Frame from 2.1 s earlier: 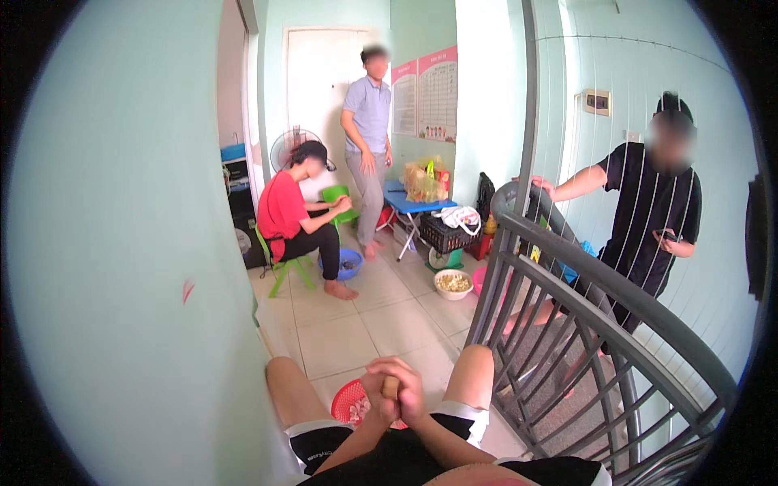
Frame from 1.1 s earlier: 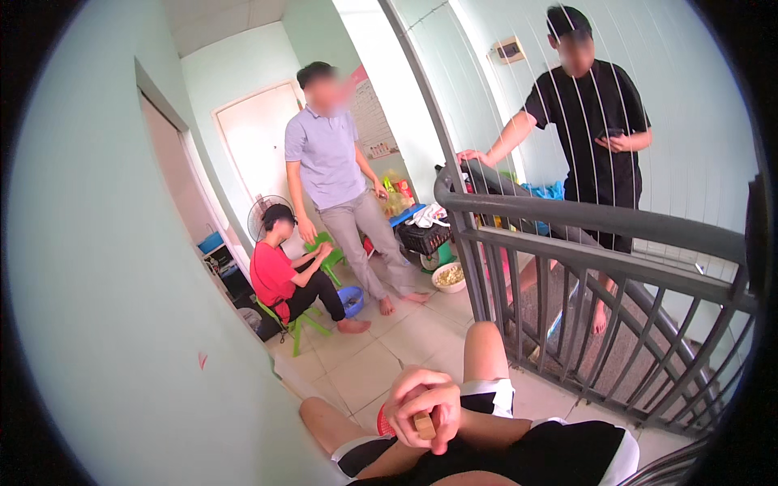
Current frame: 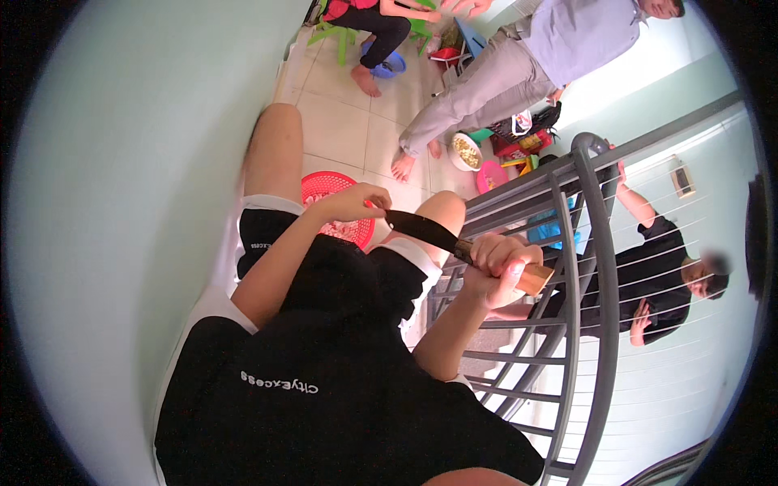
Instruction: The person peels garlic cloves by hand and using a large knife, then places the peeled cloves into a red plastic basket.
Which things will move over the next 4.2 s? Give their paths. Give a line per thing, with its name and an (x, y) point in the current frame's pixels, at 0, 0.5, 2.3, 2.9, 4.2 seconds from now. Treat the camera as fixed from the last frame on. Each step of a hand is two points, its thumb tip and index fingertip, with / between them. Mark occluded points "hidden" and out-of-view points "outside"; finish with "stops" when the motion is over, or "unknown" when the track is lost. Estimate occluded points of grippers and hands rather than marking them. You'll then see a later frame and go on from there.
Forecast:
large knife with wooden handle: (464, 249) (441, 192) hidden hidden hidden
left hand: (383, 218)/(388, 210) (385, 162)/(416, 186) (283, 257)/(276, 257) (267, 273)/(268, 274) (240, 225)/(229, 222)
right hand: (517, 263)/(511, 260) (499, 216)/(480, 216) (390, 162)/(393, 164) (392, 160)/(394, 163) (398, 153)/(399, 156)

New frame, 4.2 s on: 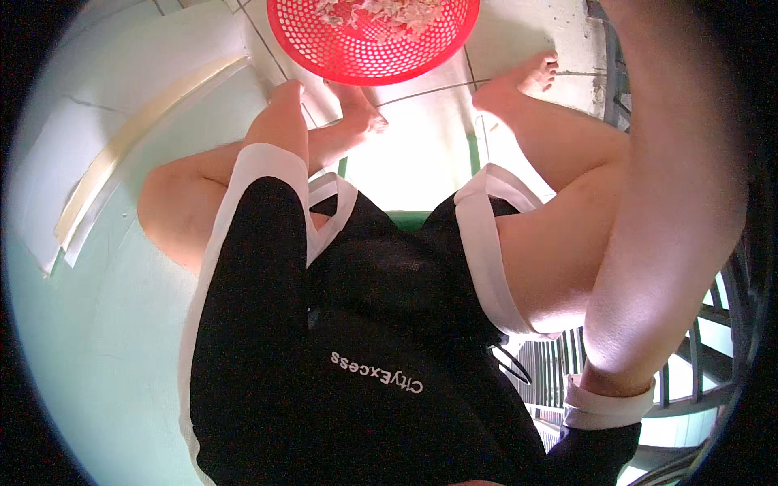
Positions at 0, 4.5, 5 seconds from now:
left hand: (298, 85)/(286, 89) (453, 138)/(456, 133) (365, 41)/(362, 31)

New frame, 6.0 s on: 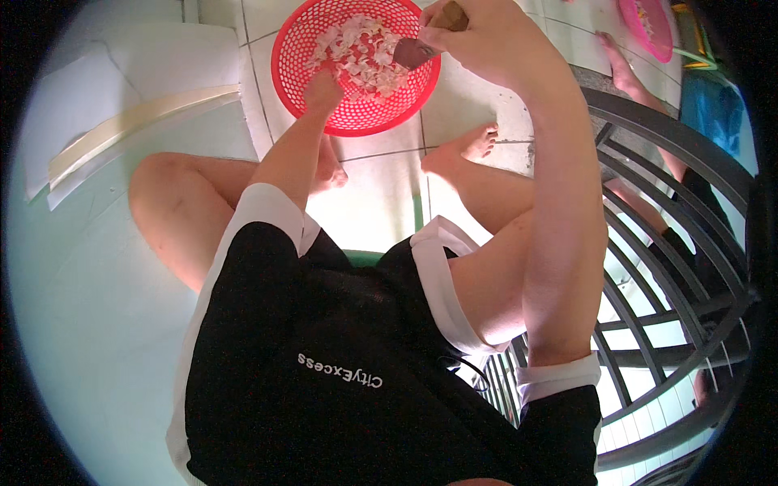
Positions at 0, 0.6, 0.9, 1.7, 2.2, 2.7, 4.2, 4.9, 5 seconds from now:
large knife with wooden handle: (424, 45) (415, 43) (418, 51) outside outside hidden hidden hidden hidden
red plastic basket: (356, 63) (356, 63) (356, 63) (356, 63) (372, 22) hidden hidden hidden hidden
left hand: (335, 80)/(330, 79) (410, 53)/(412, 37) (375, 60)/(375, 52) (325, 92)/(326, 95) (318, 80)/(319, 78) (176, 88)/(191, 71) unknown
right hand: (434, 34)/(457, 39) (433, 53)/(442, 38) (419, 55)/(420, 42) (436, 12)/outside (489, 9)/outside unknown

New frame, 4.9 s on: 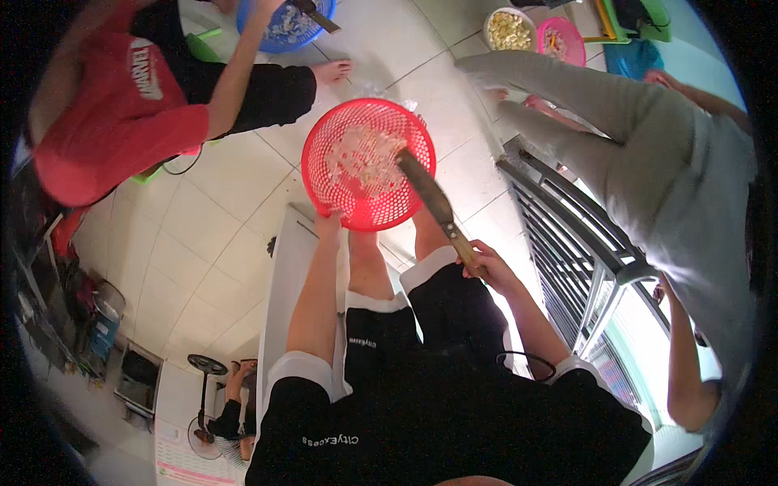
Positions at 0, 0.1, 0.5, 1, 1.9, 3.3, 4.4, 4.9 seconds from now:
large knife with wooden handle: (440, 211) (450, 187) (431, 108) (420, 77) stops
red plastic basket: (368, 164) (378, 146) (405, 87) (422, 66) stops
left hand: (340, 211)/(332, 199) (349, 195)/(341, 183) (365, 123)/(355, 119) (371, 111)/(357, 109) (448, 365)/(461, 334) (496, 327)/(494, 316) (438, 337)/(429, 340) (448, 331)/(451, 322)
right hand: (473, 262)/(463, 248) (468, 247)/(461, 233) (449, 157)/(444, 149) (428, 121)/(429, 113) (511, 346)/(505, 330) (542, 342)/(541, 336) (533, 347)/(536, 342) (525, 335)/(525, 327)

